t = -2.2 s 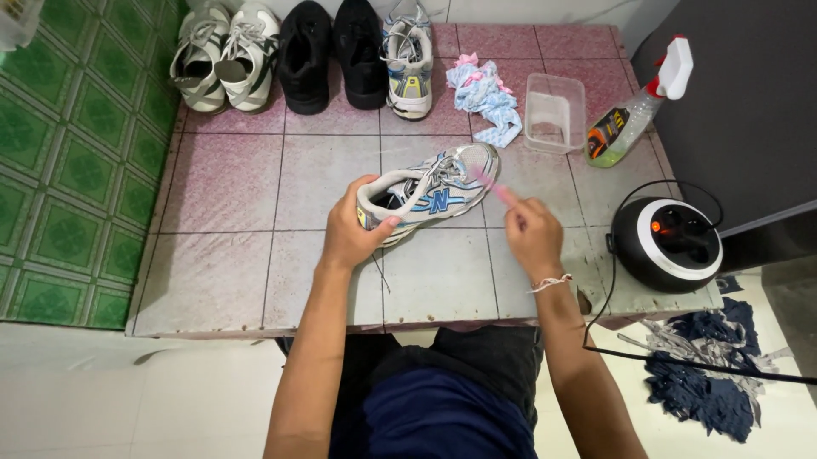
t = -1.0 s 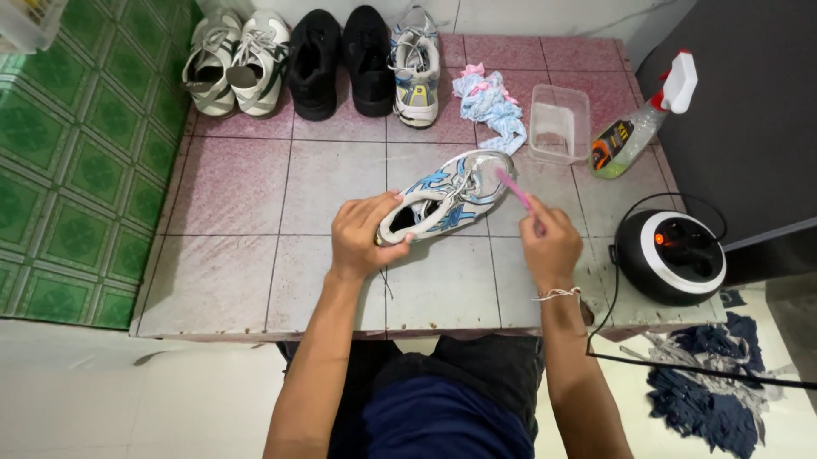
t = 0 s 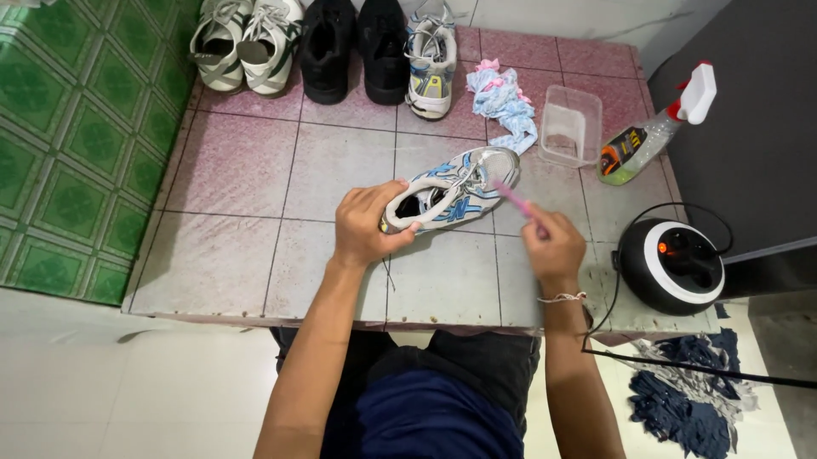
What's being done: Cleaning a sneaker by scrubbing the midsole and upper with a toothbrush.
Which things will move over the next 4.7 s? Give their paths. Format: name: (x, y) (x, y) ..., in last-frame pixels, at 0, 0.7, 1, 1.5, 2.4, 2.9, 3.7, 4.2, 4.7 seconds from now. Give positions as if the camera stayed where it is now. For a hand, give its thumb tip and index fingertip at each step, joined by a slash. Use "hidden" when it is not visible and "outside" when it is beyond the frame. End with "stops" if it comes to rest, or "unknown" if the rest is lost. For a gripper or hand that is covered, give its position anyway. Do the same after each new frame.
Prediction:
pink toothbrush: (518, 204) (509, 208) (516, 203) (520, 194) (511, 201) (525, 198) (412, 259) (359, 251) (489, 206)
left hand: (420, 223)/(405, 187) (420, 223)/(404, 188) (419, 223)/(405, 187) (423, 227)/(408, 190) (420, 223)/(405, 188) (420, 223)/(404, 187) (443, 222)/(452, 203) (433, 218)/(453, 203) (437, 229)/(448, 218)
right hand: (530, 225)/(525, 208) (525, 227)/(518, 210) (528, 224)/(523, 206) (529, 217)/(525, 196) (526, 220)/(522, 201) (532, 219)/(528, 199) (436, 257)/(417, 236) (395, 260)/(385, 242) (483, 204)/(481, 190)

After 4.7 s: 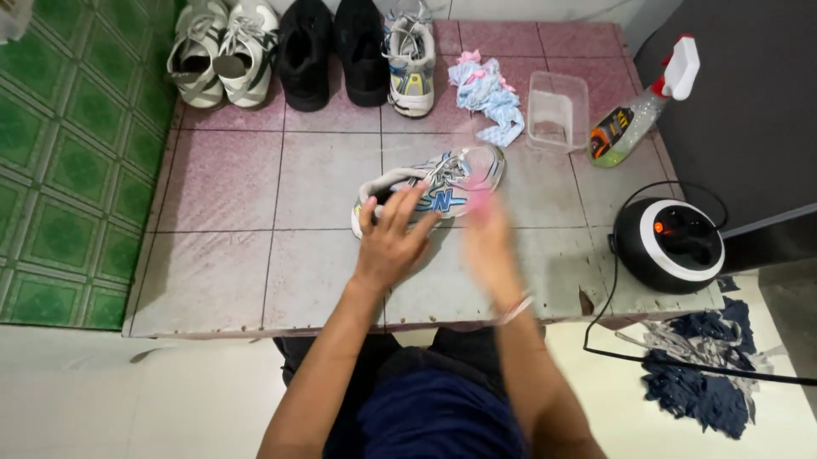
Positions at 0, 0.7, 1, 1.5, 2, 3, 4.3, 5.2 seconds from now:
pink toothbrush: (479, 199) (576, 130) (575, 128) (517, 156) (518, 180) (517, 186) (575, 134) (424, 206)
left hand: (429, 226)/(439, 214) (403, 216)/(368, 181) (404, 216)/(369, 181) (376, 162)/(348, 155) (364, 162)/(346, 139) (365, 170)/(345, 142) (370, 176)/(350, 146) (357, 173)/(352, 146)
right hand: (472, 197)/(471, 183) (574, 155)/(574, 133) (574, 154)/(572, 133) (532, 188)/(525, 163) (530, 203)/(523, 184) (528, 209)/(521, 189) (575, 160)/(573, 136) (443, 233)/(429, 211)

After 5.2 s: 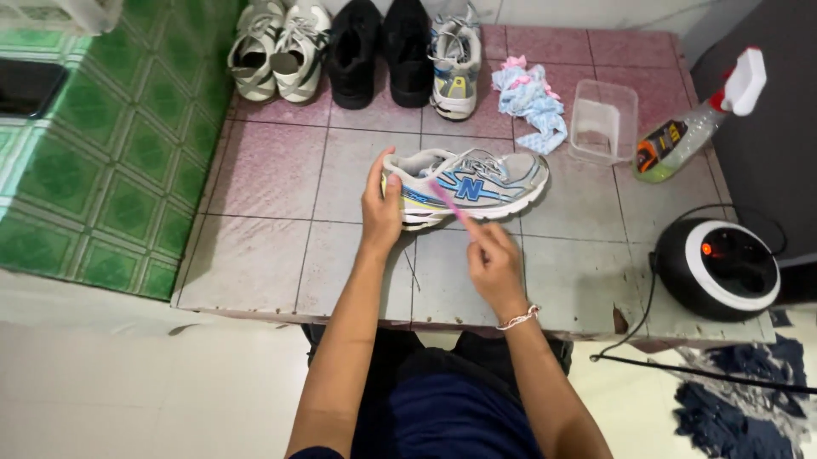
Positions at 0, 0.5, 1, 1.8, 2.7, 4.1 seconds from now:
pink toothbrush: (457, 212) (471, 212) (498, 224) (480, 229) (436, 219) (425, 221)
right hand: (475, 240)/(462, 217) (488, 243)/(476, 219) (507, 258)/(501, 233) (494, 263)/(483, 240) (458, 244)/(442, 225) (455, 245)/(435, 229)

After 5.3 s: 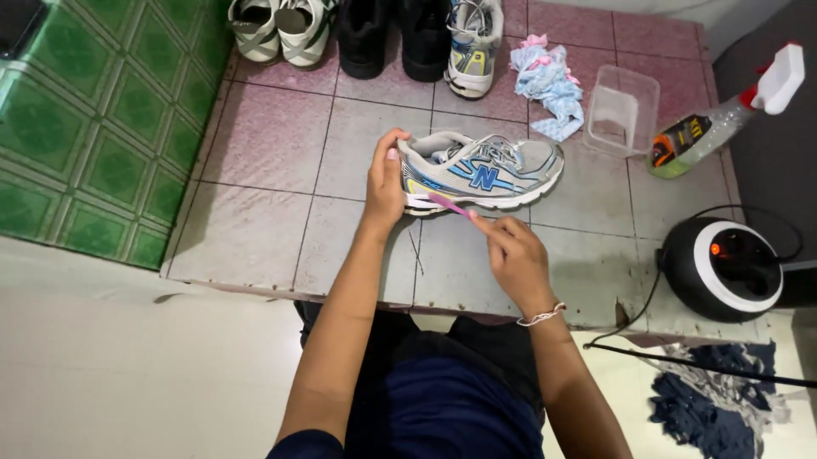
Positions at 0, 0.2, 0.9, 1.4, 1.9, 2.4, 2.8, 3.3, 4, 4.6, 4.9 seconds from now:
pink toothbrush: (458, 210) (441, 205) (450, 209) (450, 214) (455, 210) (460, 210) (456, 216) (636, 143) (602, 142) (466, 211) (493, 197)
left hand: (391, 152)/(408, 135) (393, 153)/(409, 136) (391, 153)/(407, 137) (391, 152)/(411, 140) (391, 152)/(409, 138) (391, 152)/(410, 137) (388, 153)/(405, 139) (388, 154)/(407, 141) (399, 159)/(420, 150) (418, 173)/(423, 143) (417, 170)/(428, 147)
right hand: (491, 232)/(469, 217) (475, 226)/(452, 214) (483, 229)/(462, 215) (481, 237)/(462, 219) (484, 232)/(467, 213) (488, 233)/(471, 213) (482, 240)/(467, 220) (622, 181)/(636, 151) (601, 170)/(608, 143) (487, 236)/(477, 222) (505, 226)/(499, 204)

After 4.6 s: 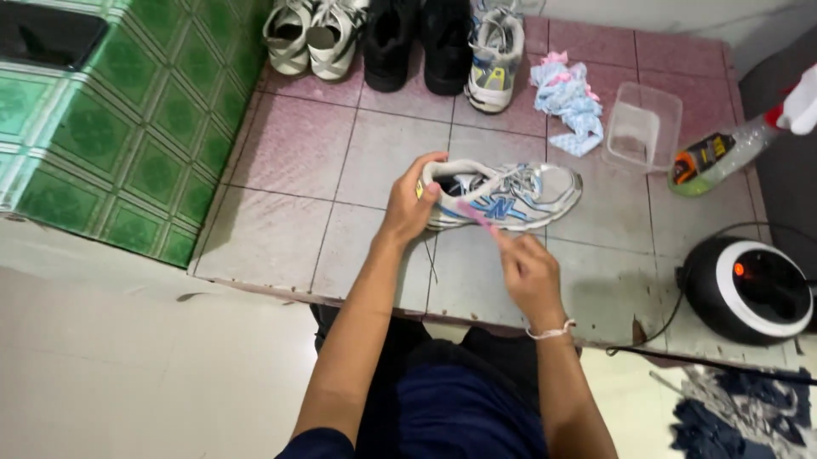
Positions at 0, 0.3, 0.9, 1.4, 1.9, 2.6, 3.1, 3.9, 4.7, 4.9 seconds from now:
pink toothbrush: (484, 222) (512, 208) (501, 218) (511, 211) (513, 211) (503, 213) (509, 210) (497, 223) (510, 215) (511, 218)
left hand: (439, 183)/(444, 154) (438, 180)/(449, 158) (435, 178)/(446, 159) (435, 178)/(445, 164) (439, 179)/(429, 167) (435, 175)/(424, 164) (436, 180)/(438, 160) (441, 193)/(446, 158) stops
right hand: (504, 247)/(495, 233) (523, 238)/(518, 215) (515, 244)/(505, 227) (521, 239)/(515, 217) (521, 238)/(519, 215) (518, 243)/(512, 220) (519, 240)/(515, 216) (510, 248)/(503, 227) (522, 242)/(516, 219) (520, 240)/(514, 219)

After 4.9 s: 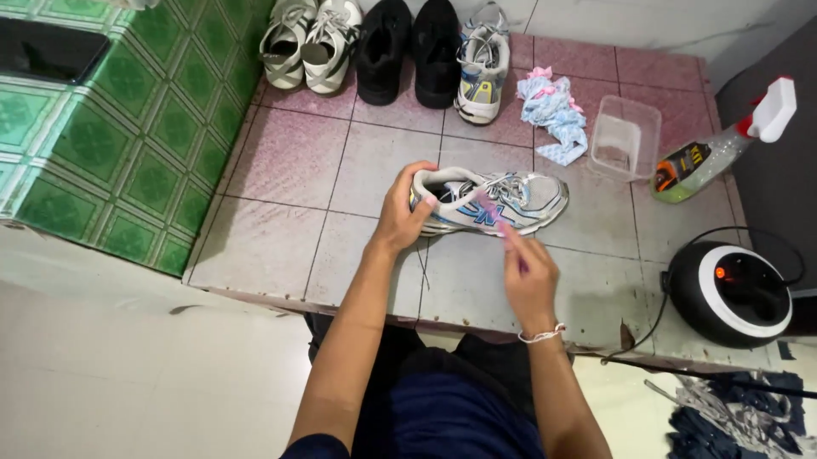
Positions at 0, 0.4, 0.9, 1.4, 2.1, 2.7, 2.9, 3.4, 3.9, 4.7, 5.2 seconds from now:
grey and blue sneaker: (488, 204) (489, 203) (490, 201) (488, 164) stops
pink toothbrush: (499, 224) (477, 236) (636, 168) (505, 197) (471, 217) (510, 202) (484, 224) (480, 231) (478, 227) (469, 236) (474, 211)
left hand: (435, 198)/(435, 167) (429, 201)/(436, 167) (454, 234)/(437, 173) (465, 204)/(441, 170) (467, 205)/(442, 165) (465, 208)/(444, 174) (464, 211)/(444, 175) (462, 208)/(448, 179) (461, 206)/(446, 178) (469, 212)/(443, 176) (467, 205)/(442, 172)
right hand: (508, 246)/(502, 225) (491, 258)/(484, 240) (635, 191)/(637, 169) (513, 221)/(509, 198) (483, 239)/(474, 218) (517, 239)/(511, 214) (506, 256)/(493, 232) (493, 257)/(482, 237) (492, 257)/(483, 236) (482, 256)/(473, 236) (486, 244)/(478, 221)

